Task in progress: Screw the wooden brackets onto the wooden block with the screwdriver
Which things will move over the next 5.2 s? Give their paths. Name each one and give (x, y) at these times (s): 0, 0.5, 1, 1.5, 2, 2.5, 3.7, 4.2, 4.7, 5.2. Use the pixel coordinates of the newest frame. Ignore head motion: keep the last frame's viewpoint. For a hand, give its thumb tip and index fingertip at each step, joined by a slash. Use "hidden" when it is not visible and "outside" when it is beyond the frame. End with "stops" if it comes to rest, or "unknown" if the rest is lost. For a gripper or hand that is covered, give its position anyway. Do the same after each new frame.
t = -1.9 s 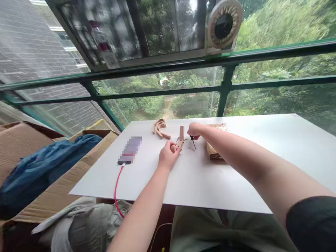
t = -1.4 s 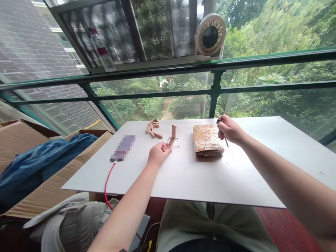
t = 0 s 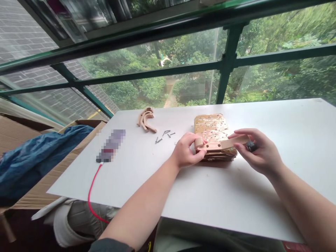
curved wooden bracket with two holes: (218, 145) (220, 145) (222, 144) (222, 146) (222, 148) (221, 147) (222, 147) (224, 146) (224, 145) (229, 138)
black-handled screwdriver: (250, 146) (246, 148) (247, 148) (247, 149) (248, 153) (246, 152) (246, 152) (247, 151) (248, 150) (255, 143)
small metal screw: (172, 134) (172, 134) (172, 134) (172, 134) (172, 134) (172, 134) (172, 134) (172, 133) (176, 130) (181, 130)
left hand: (203, 152)/(204, 145) (204, 150)/(205, 142) (204, 150)/(204, 142) (204, 152)/(204, 146) (203, 152)/(203, 147) (202, 152)/(203, 145) (170, 139)/(172, 137) (169, 138)/(169, 136) (176, 129)/(175, 127) (181, 130)/(181, 128)
right hand: (235, 146)/(235, 134) (230, 151)/(237, 130) (230, 147)/(234, 139) (231, 148)/(236, 142) (231, 153)/(237, 146) (230, 153)/(236, 141) (231, 151)/(236, 143) (232, 151)/(241, 140) (232, 150)/(240, 141) (238, 142)/(248, 135)

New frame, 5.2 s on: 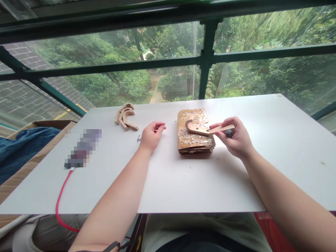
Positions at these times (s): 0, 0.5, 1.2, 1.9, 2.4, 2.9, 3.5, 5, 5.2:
curved wooden bracket with two holes: (208, 130) (207, 132) (204, 138) stops
black-handled screwdriver: (229, 133) (228, 135) (225, 139) stops
small metal screw: (163, 126) (115, 132) (145, 142) (200, 139) (199, 139) stops
left hand: (163, 126)/(164, 124) (112, 128)/(112, 126) (149, 139)/(144, 134) (192, 136)/(195, 137) (191, 138)/(193, 137) (191, 140)/(192, 141) (189, 141)/(190, 141) (190, 141)/(189, 143) (191, 142)/(188, 144)
right hand: (215, 133)/(224, 127) (215, 135)/(223, 129) (213, 141)/(220, 132) stops

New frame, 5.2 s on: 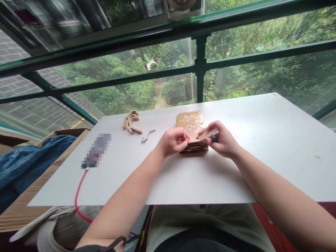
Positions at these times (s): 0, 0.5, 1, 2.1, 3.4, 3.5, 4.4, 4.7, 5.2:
black-handled screwdriver: (214, 138) (214, 138) (214, 139) (240, 121) (190, 124) stops
left hand: (187, 142)/(183, 143) (184, 140)/(187, 140) (186, 142)/(188, 141) (187, 141)/(185, 133) stops
right hand: (205, 140)/(209, 132) (205, 140)/(209, 131) (205, 140)/(209, 131) (227, 123)/(228, 115) (187, 122)/(187, 123) (186, 123)/(187, 123) (190, 127)/(180, 116) (186, 127)/(184, 121) (183, 126)/(189, 123)

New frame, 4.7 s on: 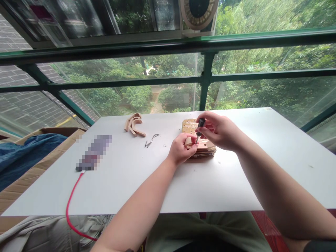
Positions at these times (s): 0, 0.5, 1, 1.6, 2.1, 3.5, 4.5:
left hand: (195, 145)/(196, 140) (196, 147)/(195, 140) (196, 147)/(195, 142) stops

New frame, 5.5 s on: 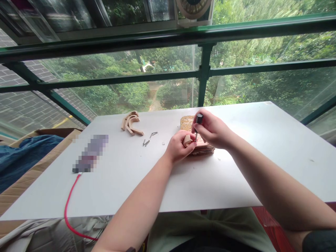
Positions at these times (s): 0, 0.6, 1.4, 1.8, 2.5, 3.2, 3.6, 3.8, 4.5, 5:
black-handled screwdriver: (198, 124) (199, 124) (205, 123) (199, 124) (198, 125) (196, 124) (196, 123) (197, 124) (202, 122) (201, 123)
right hand: (195, 126)/(196, 126) (192, 126)/(198, 125) (195, 119)/(197, 126) (200, 125)/(194, 123) (194, 122)/(192, 121) (193, 125)/(191, 120) (189, 126)/(198, 125) (189, 125)/(198, 125) (193, 122)/(196, 120) (198, 124)/(198, 125)

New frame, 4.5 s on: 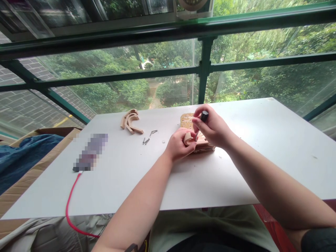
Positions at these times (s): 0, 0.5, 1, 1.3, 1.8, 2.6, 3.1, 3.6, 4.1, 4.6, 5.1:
curved wooden bracket with two holes: (201, 139) (201, 140) (188, 138) (189, 139) (189, 138) (190, 138) (201, 141) stops
black-handled screwdriver: (203, 120) (202, 121) (202, 122) (201, 120) (204, 120) (199, 123) (196, 124) (199, 122) (201, 123) (201, 122) (199, 124)
right hand: (193, 119)/(196, 118) (198, 121)/(198, 122) (194, 124)/(201, 124) (193, 123)/(201, 124) (196, 122)/(203, 124) (191, 128)/(200, 128) (196, 127)/(194, 124) (195, 126)/(196, 124) (199, 124)/(199, 121) (199, 124)/(199, 122) (195, 126)/(197, 125)

